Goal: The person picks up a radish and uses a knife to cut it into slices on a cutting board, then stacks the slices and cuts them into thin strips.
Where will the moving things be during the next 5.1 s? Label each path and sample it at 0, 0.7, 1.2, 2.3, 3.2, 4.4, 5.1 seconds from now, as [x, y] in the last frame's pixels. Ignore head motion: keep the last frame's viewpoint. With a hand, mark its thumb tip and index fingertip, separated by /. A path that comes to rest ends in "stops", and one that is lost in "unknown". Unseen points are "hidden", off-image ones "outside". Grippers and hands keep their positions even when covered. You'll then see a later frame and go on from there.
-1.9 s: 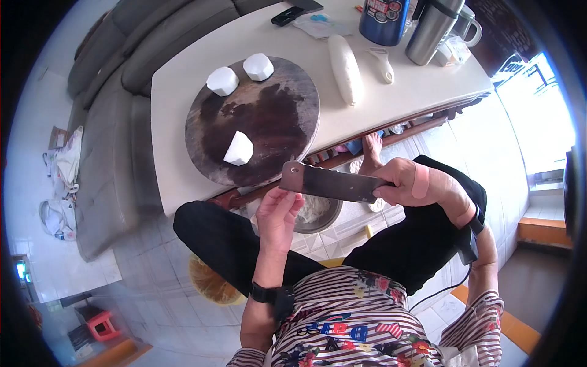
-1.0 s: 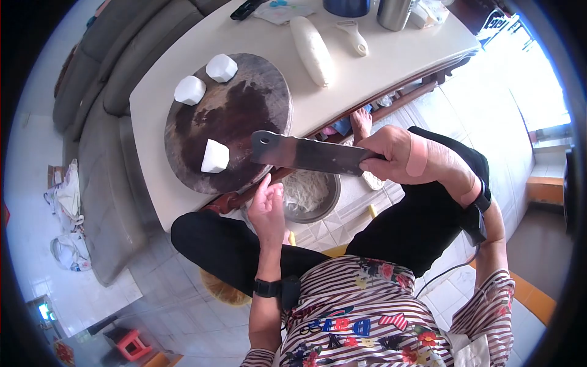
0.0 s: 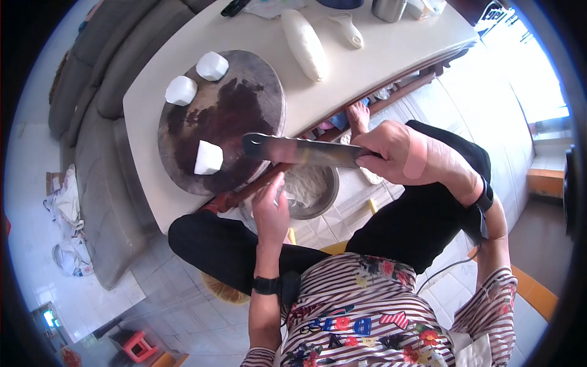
steel cleaver with black handle: [312, 152] [246, 124] [227, 148] [220, 148] [218, 144] [227, 124] [218, 150]
peeled white radish chunk: [208, 158] [229, 163] [231, 164] [232, 185] [237, 175] [231, 169] [238, 185]
small triangular radish slice: hidden hidden hidden hidden hidden [239, 116] [238, 102]
left hand: [284, 193]/[282, 175] [231, 168]/[220, 150] [235, 169]/[229, 158] [244, 194]/[229, 185] [251, 188]/[230, 172] [227, 169]/[220, 163] [243, 195]/[232, 176]
right hand: [368, 166]/[362, 160] [311, 135]/[298, 129] [301, 165]/[279, 150] [274, 162]/[261, 140] [265, 157]/[257, 142] [281, 143]/[274, 134] [277, 157]/[263, 135]

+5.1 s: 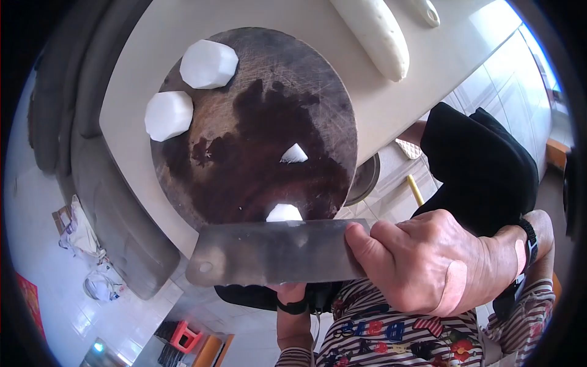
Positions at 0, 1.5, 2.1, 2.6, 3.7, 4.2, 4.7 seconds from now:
steel cleaver with black handle: [289, 252] [248, 221] [259, 256] [264, 258] [254, 230] [274, 258] [258, 243]
peeled white radish chunk: [284, 216] hidden [285, 212] [286, 213] [288, 230] [284, 210] [286, 211]
long white radish slice: hidden [274, 202] [299, 163] stops
left hand: [297, 233]/[282, 221] [315, 241]/[292, 235] [304, 233]/[282, 221] [305, 228]/[277, 220] [298, 235]/[285, 230] [298, 239]/[283, 222] [309, 236]/[286, 229]
right hand: [380, 259]/[359, 229] [314, 274]/[315, 264] [351, 270]/[341, 252] [352, 263]/[330, 229] [348, 253]/[344, 243] [364, 276]/[346, 247] [353, 271]/[346, 254]

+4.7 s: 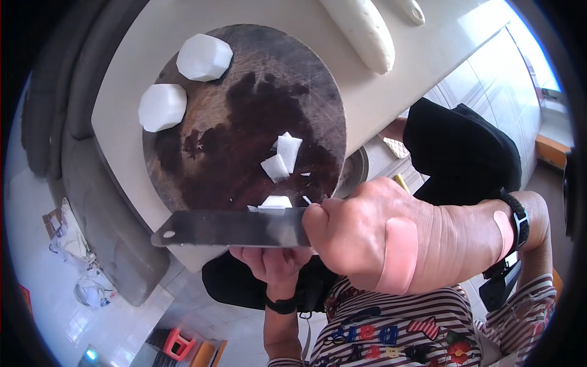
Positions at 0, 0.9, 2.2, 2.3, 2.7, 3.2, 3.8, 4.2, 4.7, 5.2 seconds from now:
steel cleaver with black handle: [249, 228] [250, 246] [269, 245] [271, 244] [257, 234] [252, 220] [255, 152] [307, 76] [324, 56] [384, 57]
peeled white radish chunk: [276, 204] [274, 204] [273, 205] [273, 205] [274, 205] [266, 208] [254, 212] [226, 222] stops
rectangular white radish slice: hidden [271, 200] [276, 173] stops
rectangular white radish slice: hidden hidden hidden hidden hidden [284, 192] [281, 189] [281, 189] [278, 178] [316, 201]
left hand: [300, 228]/[276, 221] [293, 230]/[274, 224] [304, 231]/[268, 223] [303, 231]/[269, 223] [308, 234]/[275, 227] [302, 227]/[285, 225] [268, 220]/[259, 220] [286, 215]/[274, 203] [286, 173]/[282, 166] [317, 217]/[316, 210]
right hand: [345, 255]/[337, 238] [339, 264]/[337, 251] [358, 264]/[354, 250] [356, 262]/[355, 247] [353, 263]/[346, 244] [322, 251]/[323, 239] [331, 187]/[343, 176] [354, 159]/[375, 181] [362, 153]/[362, 167] [399, 165]/[395, 181]

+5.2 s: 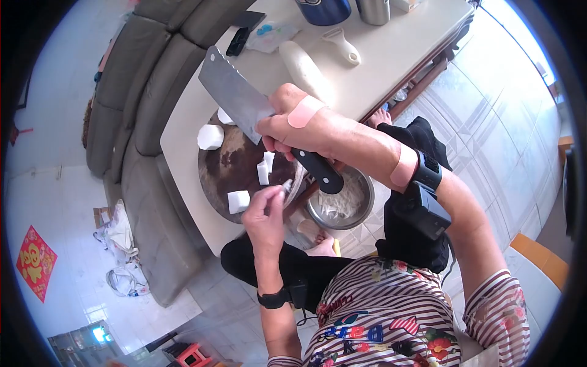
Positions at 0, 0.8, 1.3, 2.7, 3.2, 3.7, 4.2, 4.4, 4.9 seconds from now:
steel cleaver with black handle: [240, 99] [242, 104] [243, 105] [245, 112] [243, 116] [246, 116] [248, 115] [247, 120] [249, 122]
rectangular white radish slice: [263, 173] [258, 178] [263, 172] [271, 188] stops
rectangular white radish slice: [286, 186] hidden hidden [260, 198] [273, 209] [269, 205] [265, 201] [269, 205] [270, 200]
left hand: [284, 194]/[284, 191] [255, 184]/[245, 174] [261, 178]/[248, 166] [266, 195]/[260, 188] [272, 196]/[265, 196] [271, 198]/[274, 182] [264, 200]/[258, 187] [264, 203]/[255, 197] [265, 196]/[257, 192]
right hand: [262, 131]/[276, 143] [264, 136]/[279, 146] [264, 137]/[279, 148] [269, 144]/[284, 153] [267, 147]/[285, 155] [271, 146]/[290, 154] [276, 144]/[294, 154] [273, 152]/[293, 159] [278, 147]/[298, 155]

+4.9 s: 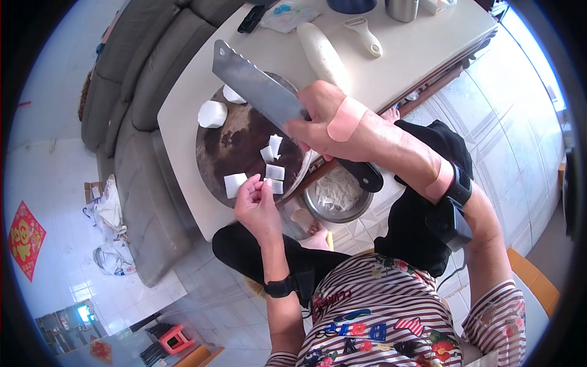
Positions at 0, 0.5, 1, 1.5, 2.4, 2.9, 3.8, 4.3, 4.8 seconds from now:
steel cleaver with black handle: [262, 92] [269, 83] [270, 79] [270, 81] [268, 84] [270, 85] [273, 86] stops
long white radish slice: [275, 144] [275, 144] [265, 139] [271, 150] [279, 159] stops
left hand: [266, 181]/[258, 176] [267, 152]/[259, 140] [260, 140]/[257, 129] [258, 148]/[265, 143] [274, 161]/[277, 156] [262, 151]/[260, 143] [270, 145]/[270, 143] [266, 136]/[264, 130] [273, 134]/[271, 128]
right hand: [294, 125]/[315, 137] [293, 122]/[312, 128] [296, 119]/[316, 120] [296, 120]/[321, 121] [302, 122]/[315, 125] [302, 122]/[320, 124] [306, 124]/[306, 119] [309, 124]/[322, 122] [310, 124]/[323, 120]

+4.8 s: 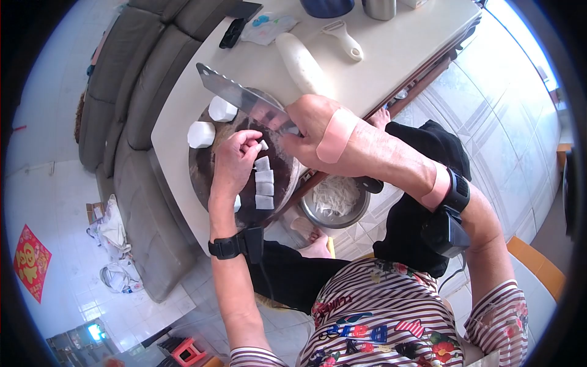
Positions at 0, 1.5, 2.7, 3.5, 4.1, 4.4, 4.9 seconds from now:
steel cleaver with black handle: [251, 103] [266, 157] [252, 157] [248, 170] [253, 168] [248, 169] [247, 169]
left hand: [260, 147]/[258, 142] [278, 168]/[268, 157] [282, 171]/[269, 158] [282, 174]/[273, 161] [281, 173]/[272, 163] stops
right hand: [290, 138]/[305, 131] [321, 149]/[313, 146] [309, 151]/[297, 145] [306, 162]/[294, 154] [310, 164]/[299, 156] [299, 165]/[297, 162] [303, 166]/[298, 160]

